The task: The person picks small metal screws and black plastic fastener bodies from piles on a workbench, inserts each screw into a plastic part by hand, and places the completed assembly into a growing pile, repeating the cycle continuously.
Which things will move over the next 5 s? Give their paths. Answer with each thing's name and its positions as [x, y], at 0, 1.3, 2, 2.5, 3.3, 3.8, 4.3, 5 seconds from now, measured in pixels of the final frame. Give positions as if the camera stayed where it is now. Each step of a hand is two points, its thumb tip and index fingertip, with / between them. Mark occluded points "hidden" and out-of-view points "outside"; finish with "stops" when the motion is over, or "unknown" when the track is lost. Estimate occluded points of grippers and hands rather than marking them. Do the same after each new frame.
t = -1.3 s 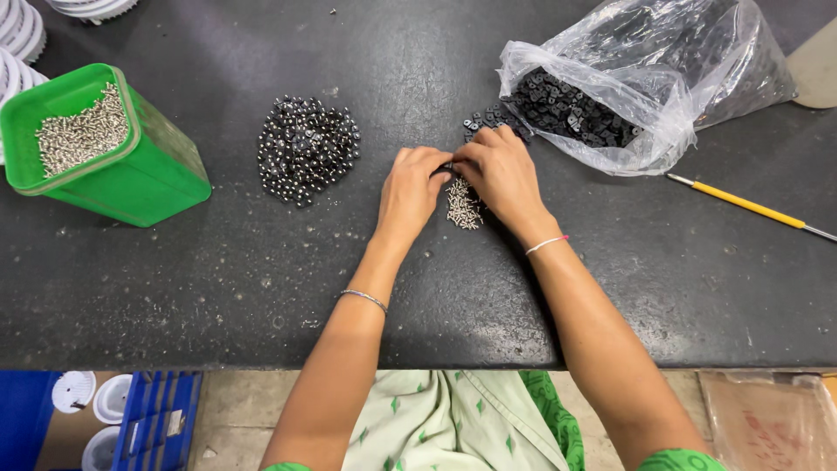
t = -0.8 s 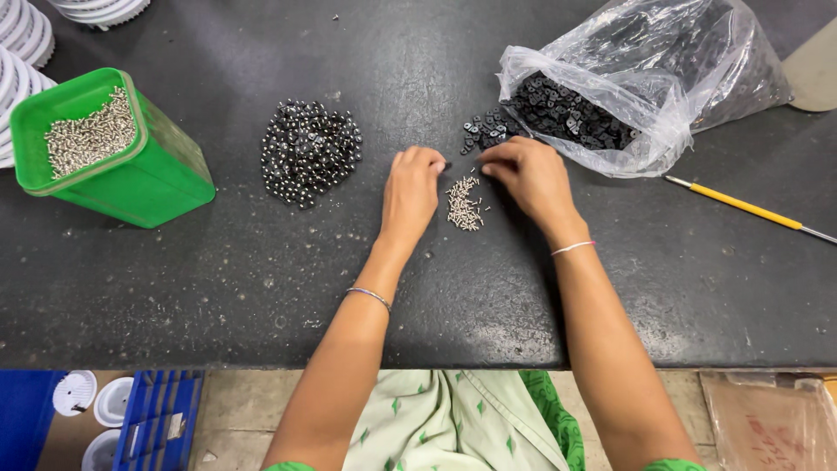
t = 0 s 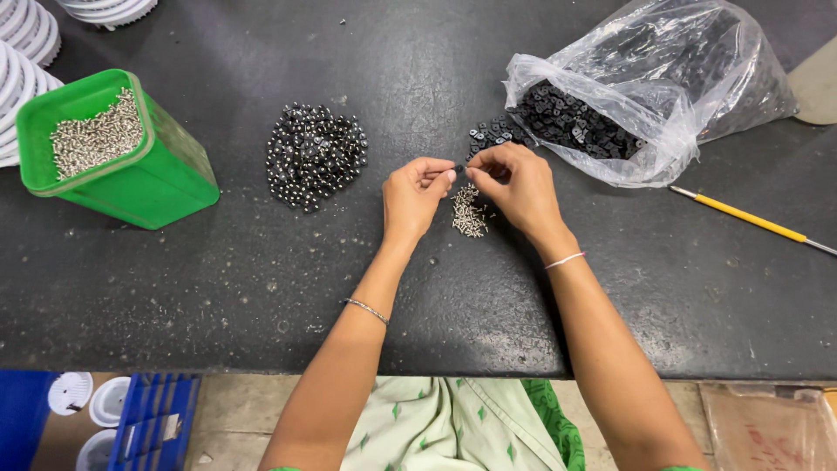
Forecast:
small black plastic fastener body: hidden hidden hidden hidden hidden hidden [495, 178] [450, 171]
small silver screw: hidden [479, 191] [466, 163] [465, 170] [466, 173] hidden hidden hidden
left hand: [451, 172]/[450, 165] [444, 166]/[445, 155] [451, 170]/[449, 159] [463, 180]/[459, 172] [458, 175]/[456, 170] [314, 160]/[313, 147] [431, 163]/[429, 148] [446, 171]/[446, 161]
right hand: [470, 174]/[476, 167] [485, 193]/[484, 183] [475, 169]/[475, 161] [472, 173]/[474, 165] [470, 179]/[470, 164] [516, 165]/[516, 155] [506, 187]/[507, 177] [478, 197]/[476, 185]

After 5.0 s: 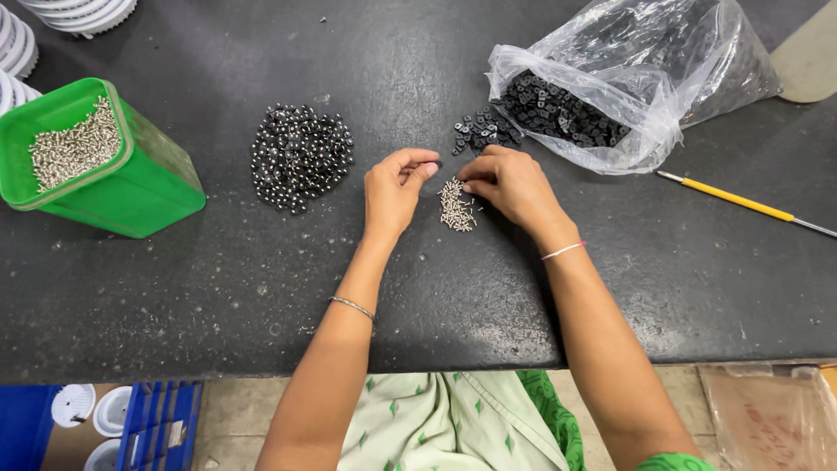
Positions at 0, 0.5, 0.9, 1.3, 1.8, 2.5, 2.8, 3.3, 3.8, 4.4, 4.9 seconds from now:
small black plastic fastener body: [437, 165] [440, 167] [448, 164] [450, 167] [451, 163] [425, 156] [426, 155] [434, 159] [444, 160] [455, 166] [464, 169]
small silver screw: [462, 184] [460, 156] [450, 165] [453, 165] [453, 161] hidden hidden hidden hidden hidden hidden
small silver screw: hidden hidden hidden hidden hidden hidden [442, 175] [453, 155] [447, 157] [456, 163] [466, 166]
left hand: [433, 166]/[432, 155] [439, 173]/[439, 163] [442, 169]/[441, 163] [445, 174]/[446, 165] [446, 172]/[444, 159] [425, 164]/[427, 149] [424, 166]/[424, 154] [432, 169]/[430, 160] [442, 167]/[441, 163] [451, 175]/[451, 168] [463, 178]/[461, 171]
right hand: [466, 190]/[463, 178] [467, 164]/[468, 155] [458, 170]/[458, 160] [459, 172]/[457, 158] [460, 165]/[458, 151] [454, 176]/[448, 168] [454, 179]/[447, 172] [458, 160]/[459, 155] [452, 160]/[450, 156] [462, 167]/[458, 159] [470, 166]/[471, 162]

